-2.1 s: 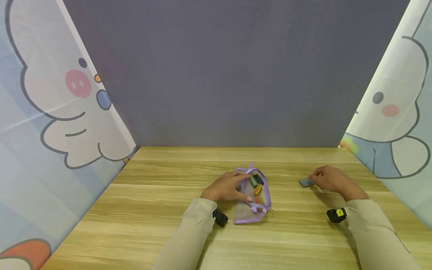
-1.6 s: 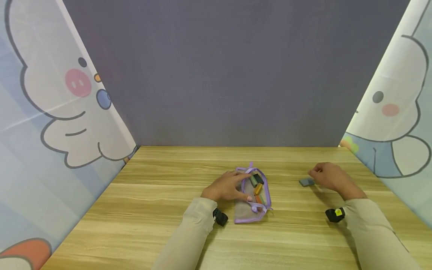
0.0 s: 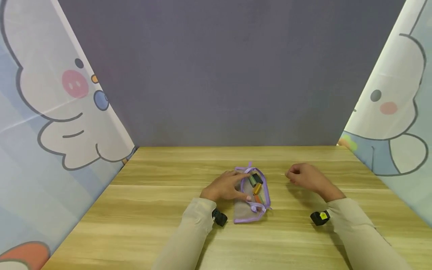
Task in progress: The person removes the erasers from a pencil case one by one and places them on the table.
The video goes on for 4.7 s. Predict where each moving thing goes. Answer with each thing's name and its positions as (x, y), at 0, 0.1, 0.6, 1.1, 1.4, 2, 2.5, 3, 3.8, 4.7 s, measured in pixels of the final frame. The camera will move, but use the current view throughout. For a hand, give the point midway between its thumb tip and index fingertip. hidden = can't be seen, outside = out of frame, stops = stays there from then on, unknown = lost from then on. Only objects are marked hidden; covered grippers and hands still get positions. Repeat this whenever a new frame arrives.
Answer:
right hand: (290, 178) (288, 179) (286, 180) (280, 181) (277, 181) (271, 180) (265, 179) (261, 180) (258, 190) (258, 200)

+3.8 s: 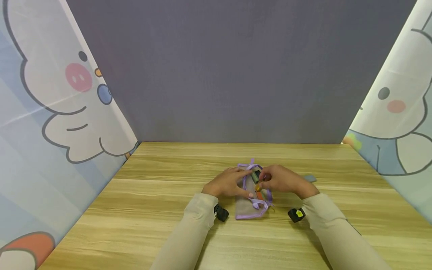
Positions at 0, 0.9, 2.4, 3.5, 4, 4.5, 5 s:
right hand: (261, 187) (260, 197) stops

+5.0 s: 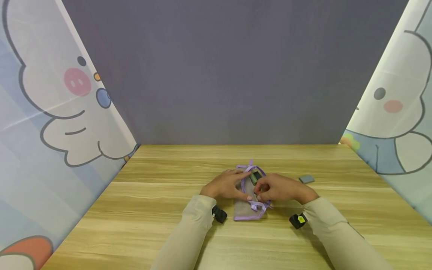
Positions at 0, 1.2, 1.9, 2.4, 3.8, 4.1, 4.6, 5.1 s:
orange-red eraser: (259, 195) (261, 196) (261, 196) (262, 194) (265, 184) (265, 183) stops
right hand: (257, 200) (257, 194) (257, 192) (258, 190) (262, 180) (264, 180) (266, 178) (267, 178)

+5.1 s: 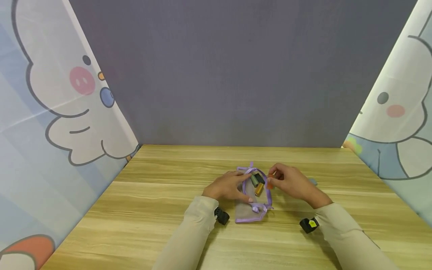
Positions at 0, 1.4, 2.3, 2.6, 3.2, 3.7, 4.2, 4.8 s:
orange-red eraser: (271, 184) (284, 182) (293, 179) (295, 179) (300, 180) (304, 180) (307, 181) (314, 183)
right hand: (270, 180) (284, 178) (291, 177) (294, 176) (300, 175) (303, 176) (308, 179) (314, 180)

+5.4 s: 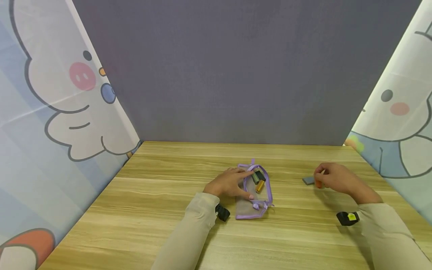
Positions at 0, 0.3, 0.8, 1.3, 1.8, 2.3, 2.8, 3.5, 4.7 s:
orange-red eraser: (319, 182) (320, 183) (322, 186) (323, 189) stops
right hand: (319, 180) (320, 181) (322, 184) (323, 187) (323, 189) (323, 190) (324, 190) (326, 183) (306, 180)

